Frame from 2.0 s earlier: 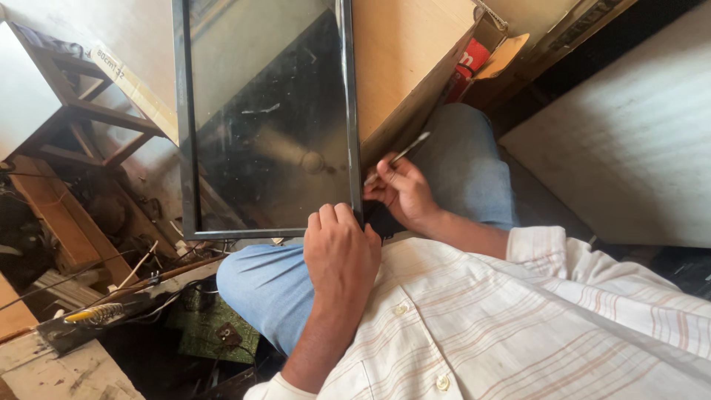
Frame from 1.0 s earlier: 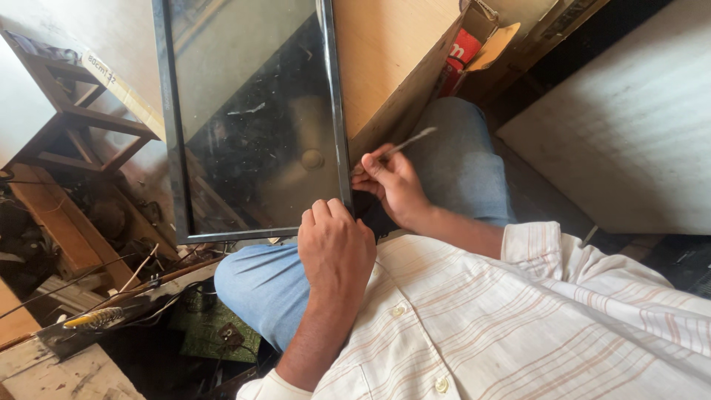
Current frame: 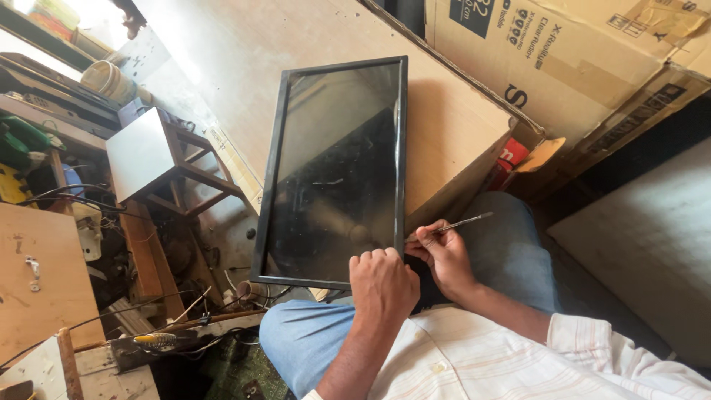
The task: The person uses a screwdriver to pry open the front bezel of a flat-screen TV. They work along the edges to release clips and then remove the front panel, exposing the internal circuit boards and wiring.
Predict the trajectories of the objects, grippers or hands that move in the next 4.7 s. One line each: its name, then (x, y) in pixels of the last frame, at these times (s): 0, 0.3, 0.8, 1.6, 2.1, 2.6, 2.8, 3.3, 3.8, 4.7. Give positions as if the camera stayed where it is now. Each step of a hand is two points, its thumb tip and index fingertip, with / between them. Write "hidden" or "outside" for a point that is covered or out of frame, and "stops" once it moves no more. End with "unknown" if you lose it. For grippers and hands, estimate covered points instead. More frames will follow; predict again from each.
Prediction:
black flat-screen TV: (336, 176) (357, 171) (349, 177) (344, 182) (344, 182) (343, 184) (349, 177) (348, 181) (354, 175) (343, 193)
thin metal pry tool: (450, 227) (456, 218) hidden hidden (465, 228) (469, 221) (470, 220) (475, 217) (473, 209) (488, 206)
left hand: (408, 266)/(397, 268) (429, 263)/(415, 265) (427, 270)/(413, 270) (425, 269)/(413, 271) (425, 270)/(411, 270) (423, 274)/(410, 273) (425, 270)/(412, 269) (421, 274)/(409, 274) (433, 249)/(413, 238) (337, 309)/(333, 290)
right hand: (424, 225)/(427, 226) (437, 214)/(432, 217) (431, 219)/(421, 229) (428, 229)/(423, 238) (436, 232)/(437, 234) (433, 220)/(436, 222) (425, 209)/(422, 218) (428, 225)/(434, 224) (435, 207)/(437, 208) (455, 205)/(453, 203)

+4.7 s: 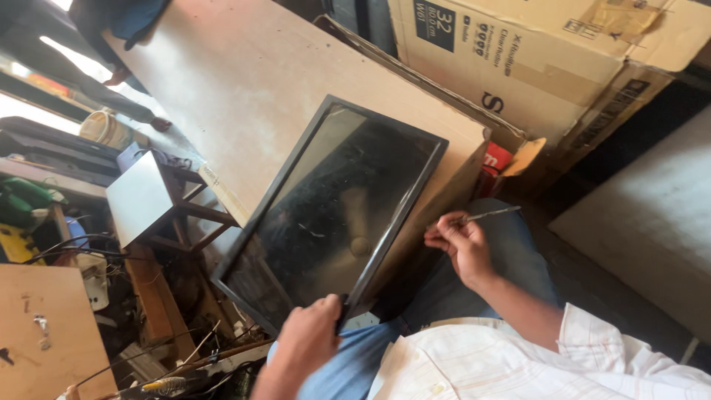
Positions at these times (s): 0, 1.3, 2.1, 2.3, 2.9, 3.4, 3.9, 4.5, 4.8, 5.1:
black flat-screen TV: (331, 220) (349, 202) (366, 195) (373, 189) (367, 192) (368, 194) (388, 176) (395, 167) (396, 168) (382, 167)
thin metal pry tool: (474, 218) (489, 193) (503, 187) (506, 189) (493, 196) (485, 195) (539, 205) (500, 175) (507, 178) (532, 182)
left hand: (338, 337)/(332, 318) (423, 191)/(452, 156) (428, 164)/(473, 136) (450, 159)/(466, 150) (460, 134)/(459, 120) (475, 137)/(472, 120) (521, 133)/(526, 120) (524, 131)/(528, 119) (530, 131)/(534, 118) (515, 129)/(518, 125)
right hand: (442, 220)/(440, 218) (461, 183)/(456, 177) (469, 180)/(468, 176) (466, 180)/(468, 180) (461, 180)/(461, 178) (458, 186)/(455, 186) (499, 188)/(499, 187) (494, 168)/(490, 166) (494, 165)/(492, 165) (507, 164)/(504, 163)

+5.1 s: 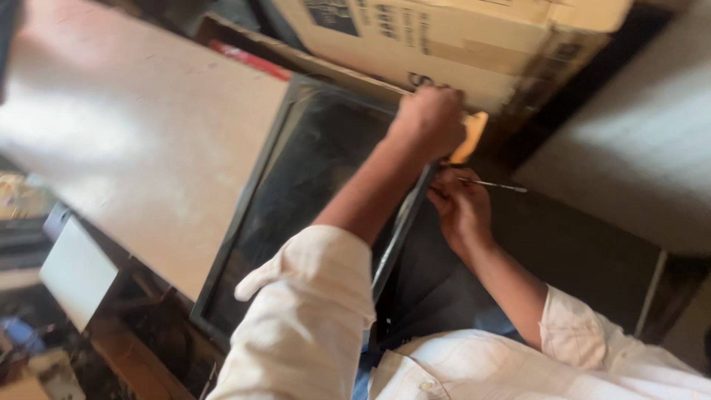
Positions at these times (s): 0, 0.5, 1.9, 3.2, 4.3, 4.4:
black flat-screen TV: (317, 200) (316, 199) (312, 211) (305, 209) (306, 226) (305, 228)
thin metal pry tool: (480, 183) (494, 193) (477, 212) (467, 218) (450, 209) (450, 211)
left hand: (449, 122)/(452, 114) (451, 124)/(450, 121) (452, 119)/(449, 115) (436, 116)/(435, 115) (263, 118)/(237, 99) (254, 138)/(239, 142)
right hand: (449, 168)/(445, 166) (448, 174)/(447, 171) (435, 191)/(433, 191) (425, 195)/(422, 192) (415, 203)/(416, 199) (414, 204)/(415, 200)

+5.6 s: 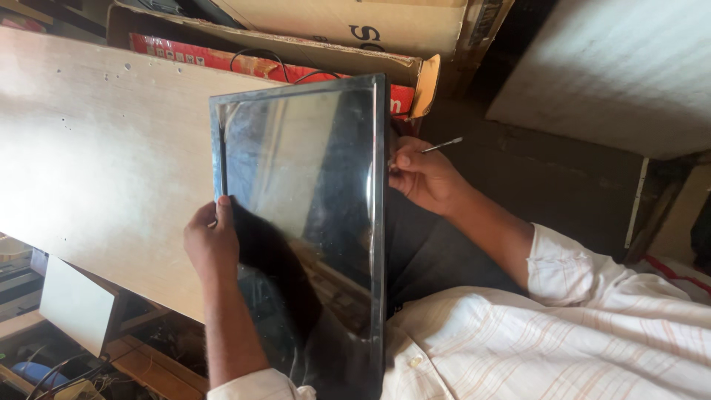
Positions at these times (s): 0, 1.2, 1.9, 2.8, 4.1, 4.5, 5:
black flat-screen TV: (300, 233) (279, 206) (298, 224) (275, 207) (284, 237) (291, 247) (286, 240)
thin metal pry tool: (427, 150) (429, 160) (412, 119) (411, 141) (409, 123) (428, 167) (421, 171)
left hand: (222, 195)/(217, 200) (363, 87)/(355, 83) (331, 60)/(319, 59) (336, 69)/(324, 68) (226, 306)/(213, 300) (237, 312)/(221, 305) (235, 309)/(222, 302)
right hand: (399, 158)/(404, 159) (381, 161)/(377, 162) (362, 130)/(364, 127) (364, 143)/(365, 143) (357, 132)/(359, 131) (377, 175)/(384, 174) (376, 182)/(373, 179)

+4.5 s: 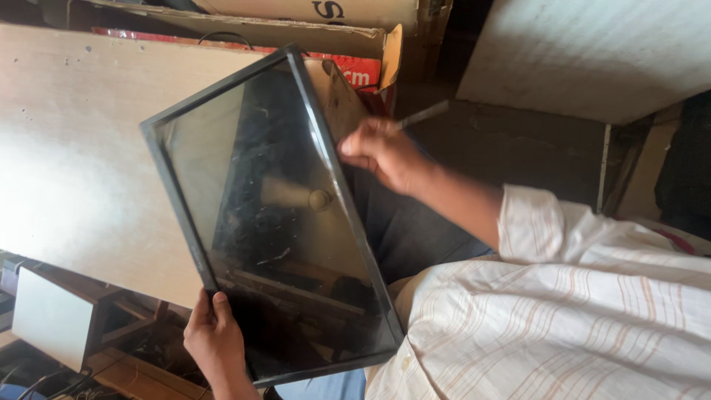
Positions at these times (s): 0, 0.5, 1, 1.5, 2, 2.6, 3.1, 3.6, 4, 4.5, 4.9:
black flat-screen TV: (270, 222) (264, 215) (267, 214) (263, 223) (252, 214) (250, 208) stops
thin metal pry tool: (397, 126) (390, 130) (392, 119) (398, 134) (436, 213) (427, 194) (423, 185) (427, 191) (383, 195) (425, 189) (401, 168)
left hand: (218, 292)/(202, 287) (217, 288)/(203, 284) (371, 380)/(368, 345) (369, 367)/(367, 340) (369, 322)/(367, 300) (377, 312)/(372, 291) (396, 263)/(380, 282) (392, 270)/(378, 289) (394, 267)/(379, 287) stops
right hand: (347, 137)/(355, 137) (347, 144)/(344, 142) (351, 129)/(349, 128) (369, 150)/(363, 149) (399, 231)/(400, 229) (391, 220)/(392, 216) (386, 219)/(387, 213) (383, 219)/(387, 213) (374, 209)/(372, 211) (380, 215)/(387, 211) (373, 207)/(377, 201)

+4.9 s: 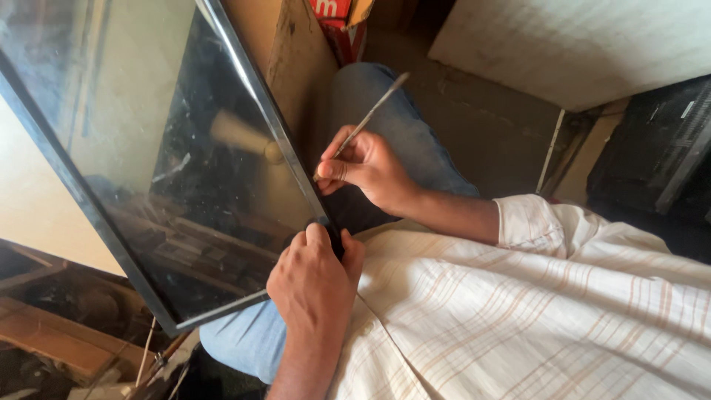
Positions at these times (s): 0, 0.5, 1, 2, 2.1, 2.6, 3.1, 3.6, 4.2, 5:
black flat-screen TV: (161, 144) (155, 143) (153, 144) (152, 148) (147, 147) (145, 153) (135, 146) (133, 145) (130, 140) (134, 158)
thin metal pry tool: (362, 124) (363, 124) (319, 132) (313, 133) (320, 127) (331, 120) (332, 124) (330, 136) (307, 131) (322, 149)
left hand: (345, 234)/(325, 255) (342, 235)/(323, 262) (338, 238)/(319, 262) (337, 239)/(318, 264) (334, 242)/(315, 265) (312, 269)/(273, 279) (285, 212)/(260, 197) (278, 221)/(255, 206) (273, 218)/(247, 204) (275, 222)/(249, 212)
right hand: (326, 167)/(331, 160) (321, 168)/(326, 162) (310, 162)/(310, 162) (301, 147)/(299, 155) (306, 139)/(305, 147) (290, 138)/(294, 139) (285, 143)/(291, 144) (274, 149)/(287, 149) (262, 149)/(267, 154) (286, 159)/(280, 156)

